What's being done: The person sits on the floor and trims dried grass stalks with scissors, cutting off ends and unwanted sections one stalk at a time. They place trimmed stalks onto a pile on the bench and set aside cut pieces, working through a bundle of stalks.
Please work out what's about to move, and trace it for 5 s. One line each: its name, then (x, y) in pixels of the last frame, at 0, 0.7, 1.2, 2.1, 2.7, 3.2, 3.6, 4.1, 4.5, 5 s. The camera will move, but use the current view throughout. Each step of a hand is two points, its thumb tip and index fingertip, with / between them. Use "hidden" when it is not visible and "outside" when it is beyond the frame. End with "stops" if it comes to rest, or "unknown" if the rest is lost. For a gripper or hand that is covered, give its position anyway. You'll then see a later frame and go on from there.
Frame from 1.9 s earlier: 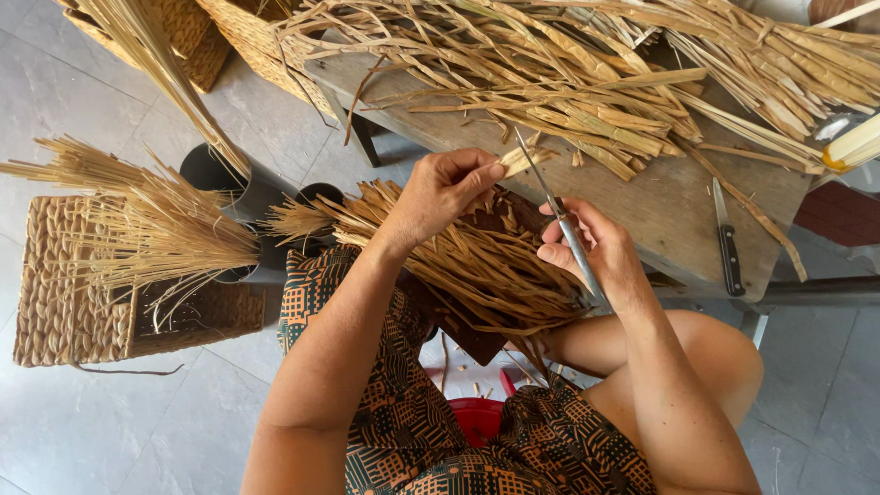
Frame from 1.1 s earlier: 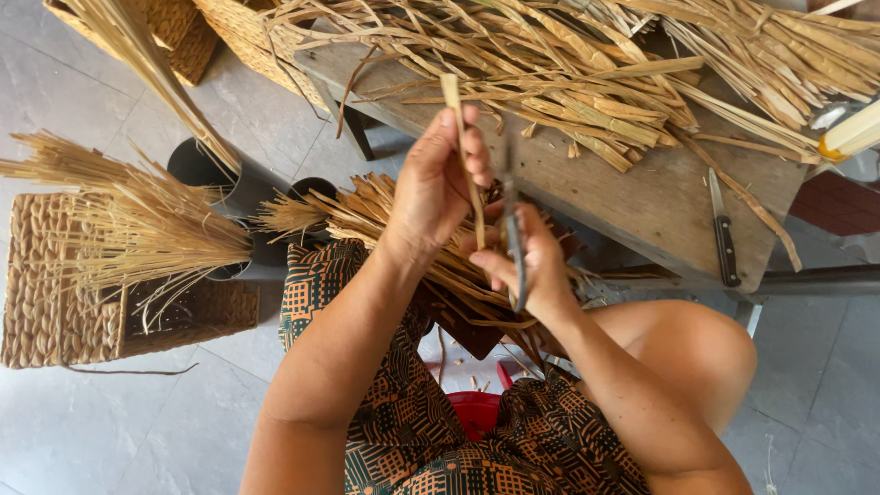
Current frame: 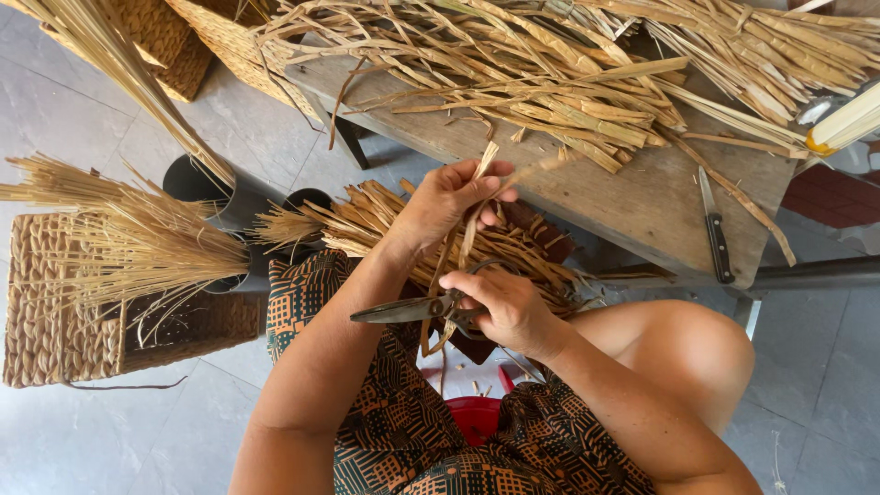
metal scissors: (437, 307) (525, 216) (529, 207) (788, 175) (510, 222) (497, 198) (489, 217) (569, 217) (652, 218) (658, 218)
dried grass stalk: (465, 254) (436, 246) (444, 275) (683, 128) (544, 83) stops
dried grass stalk: hidden hidden hidden hidden hidden (448, 174) (442, 148) (459, 209) (558, 249) (570, 266)
left hand: (491, 179)/(507, 171) (450, 159)/(460, 145) (437, 160)/(425, 159) (392, 86)/(372, 33) (380, 103)/(371, 81) (393, 133)/(392, 136) (441, 114)/(447, 106) (455, 160)/(475, 147) (526, 249)/(535, 233) (562, 286)/(551, 262)
right hand: (467, 297)/(447, 277) (500, 237)/(511, 204) (506, 230)/(515, 207) (772, 146)/(808, 142) (489, 219)/(499, 202) (483, 223)/(500, 192) (481, 246)/(498, 210) (539, 251)/(561, 194) (579, 267)/(610, 215) (578, 262)/(612, 213)

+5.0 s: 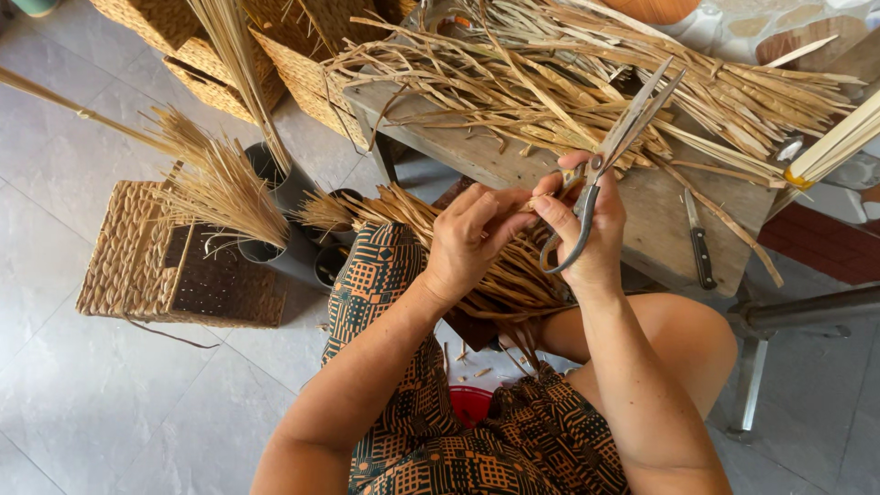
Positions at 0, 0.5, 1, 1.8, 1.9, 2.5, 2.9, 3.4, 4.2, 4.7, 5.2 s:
metal scissors: (598, 165) (520, 196) (498, 210) (468, 234) (475, 220) (427, 296) (491, 251) (516, 218) (559, 195) (787, 207) (624, 189)
dried grass stalk: (533, 203) (460, 202) (471, 198) (444, 225) (427, 212) (436, 316) (420, 265) (421, 278) (527, 204) (614, 161) hidden
left hand: (527, 220)/(518, 198) (460, 169)/(471, 162) (471, 175)/(474, 170) (404, 155)/(408, 157) (330, 142)/(341, 152) (446, 192)/(466, 195) (431, 179)/(441, 168) (442, 202)/(447, 190) (494, 260)/(504, 223) (453, 154)/(456, 155) (443, 126)/(430, 75)
right hand: (539, 200)/(566, 163) (492, 225)/(516, 178) (471, 233)/(494, 190) (452, 257)/(462, 228) (476, 238)/(480, 210) (443, 282)/(438, 268) (481, 245)/(482, 221) (495, 232)/(498, 211) (513, 225)/(530, 195) (831, 176)/(810, 177) (598, 186)/(616, 172)

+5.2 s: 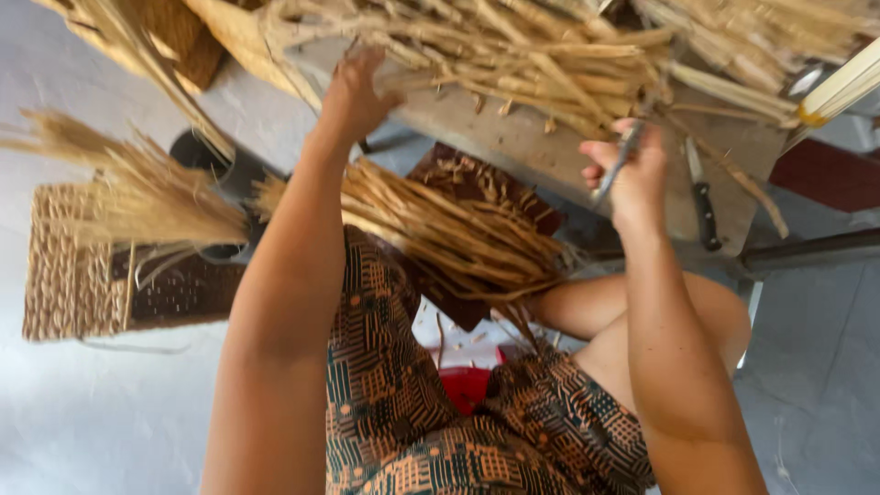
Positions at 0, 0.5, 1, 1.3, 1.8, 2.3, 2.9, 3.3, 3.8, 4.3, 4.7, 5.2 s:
metal scissors: (626, 148) (465, 208) (496, 195) (506, 208) (471, 226) (522, 187) (531, 184) (517, 187) (517, 192) (510, 193) (540, 180) (427, 282)
dried grass stalk: hidden hidden (451, 171) (441, 177) (402, 128) (412, 161) (460, 195) (466, 214) (476, 237) (463, 242) (414, 147) (440, 311)
left hand: (410, 90)/(385, 26) (381, 76)/(373, 56) (417, 95)/(418, 109) (388, 82)/(388, 106) (366, 47)/(383, 45) (425, 91)/(428, 83) (471, 127)/(486, 126) (489, 145)/(494, 143) (495, 150)/(497, 150) (480, 142)/(487, 141) (225, 50)/(246, 61) (472, 161)/(486, 173)
right hand: (595, 147)/(615, 128) (479, 222)/(472, 196) (490, 211)/(504, 180) (497, 214)/(516, 186) (466, 238)/(478, 211) (493, 217)/(512, 169) (495, 215)/(524, 161) (484, 216)/(519, 162) (486, 221)/(508, 175) (471, 227)/(490, 199) (537, 199)/(550, 161) (448, 263)/(441, 244)

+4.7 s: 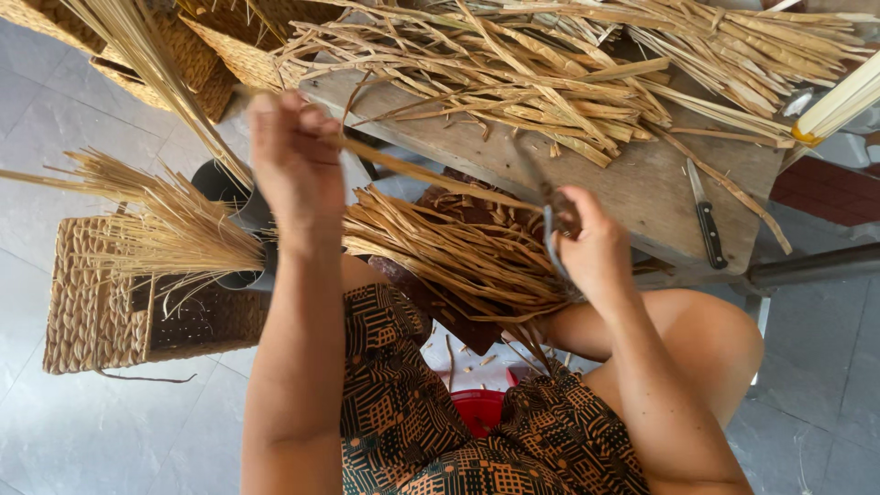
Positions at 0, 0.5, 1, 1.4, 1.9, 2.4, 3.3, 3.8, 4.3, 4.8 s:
metal scissors: (553, 206) (450, 309) (530, 245) (556, 211) (540, 222) (548, 201) (786, 210) (538, 213) (475, 206) (533, 248)
dried grass stalk: (433, 179) (462, 337) (436, 183) (465, 173) (463, 203) (468, 254) (636, 138) hidden hidden hidden
left hand: (260, 96)/(279, 105) (488, 191)/(500, 201) (468, 165)/(477, 148) (465, 181)/(472, 164) (445, 212)/(451, 203) (484, 188)/(492, 178) (401, 104)/(403, 66) (400, 113)/(387, 82) (393, 118)/(385, 102) (479, 155)/(487, 171)
right hand: (550, 225)/(562, 188) (469, 289)/(464, 272) (503, 248)/(519, 209) (529, 235)/(544, 192) (523, 248)/(528, 221) (505, 244)/(526, 200) (798, 165)/(835, 140) (516, 209)/(525, 188) (477, 217)/(483, 193) (515, 250)/(531, 218)

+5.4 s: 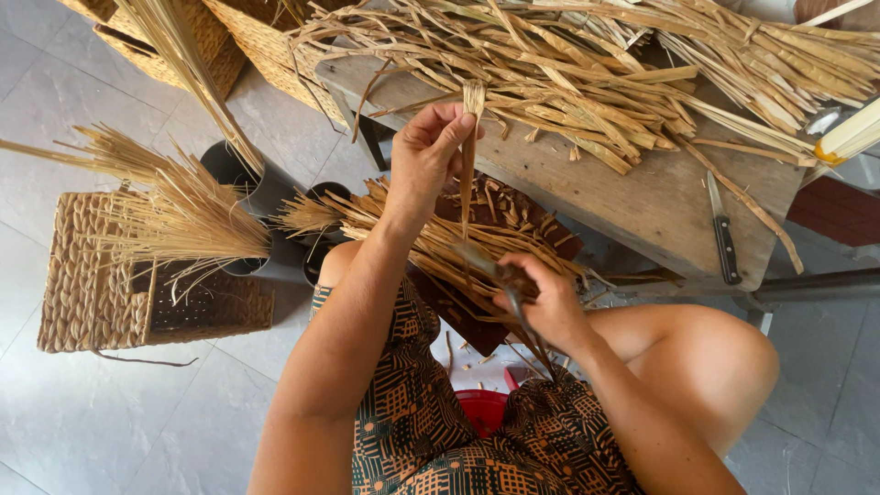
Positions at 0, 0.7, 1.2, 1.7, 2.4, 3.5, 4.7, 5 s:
metal scissors: (506, 279) (574, 237) (576, 239) (546, 231) (489, 308) (545, 250) (585, 234) (643, 224)
dried grass stalk: (467, 186) (541, 194) (536, 190) (492, 187) (505, 292) (452, 267) (548, 249) (559, 243)
left hand: (467, 117)/(472, 113) (530, 196)/(536, 189) (528, 195)/(531, 191) (420, 107)/(435, 121) (532, 209)/(539, 232) (514, 194)/(516, 141) (543, 266)/(557, 220) (539, 260)/(552, 215)
right hand: (498, 299)/(506, 260) (551, 266)/(561, 228) (550, 262)/(558, 233) (537, 256)/(550, 220) (499, 302)/(499, 279) (522, 275)/(538, 239) (546, 258)/(568, 227) (584, 250)/(619, 216)

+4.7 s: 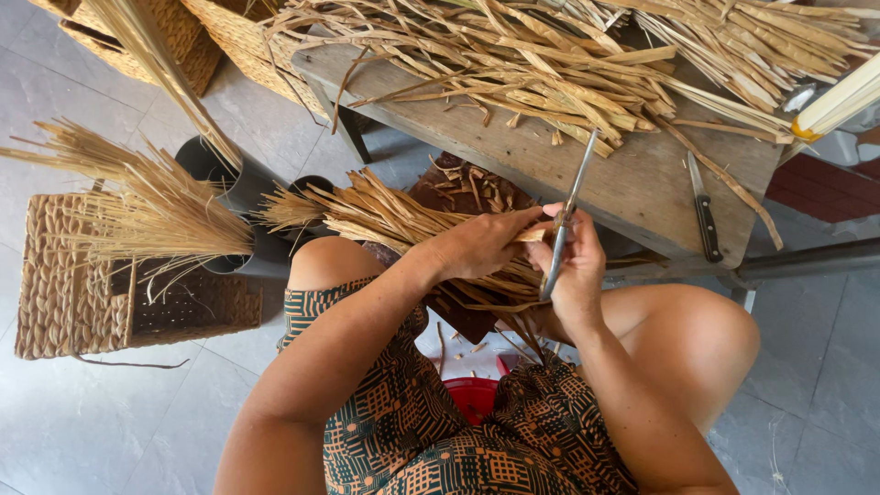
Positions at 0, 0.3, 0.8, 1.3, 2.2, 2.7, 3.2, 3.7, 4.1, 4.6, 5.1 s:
metal scissors: (567, 217) (622, 204) (789, 212) (708, 106) (499, 202) (532, 184) (478, 249) (532, 200) (538, 189) (533, 195) (528, 203)
dried grass stalk: (531, 234) (541, 227) (625, 190) (641, 45) hidden hidden hidden hidden hidden hidden hidden
dried grass stalk: hidden hidden hidden hidden hidden (487, 187) (443, 167) (455, 189) (488, 234) (492, 253) (497, 248)
left hand: (527, 251)/(539, 204) (523, 244)/(534, 200) (476, 191)/(477, 181) (363, 75)/(291, 22) (413, 123)/(406, 105) (455, 167)/(427, 199) (438, 116)/(452, 112) (480, 142)/(491, 136) (520, 173)/(517, 163) (522, 179)/(516, 168) (505, 175)/(500, 172)
right hand: (528, 242)/(549, 210) (566, 233)/(598, 198) (735, 197)/(781, 183) (695, 84)/(727, 79) (511, 221)/(515, 197) (526, 207)/(539, 175) (485, 269)/(482, 235) (508, 233)/(531, 182) (510, 223)/(547, 177) (505, 229)/(537, 181) (491, 241)/(507, 207)

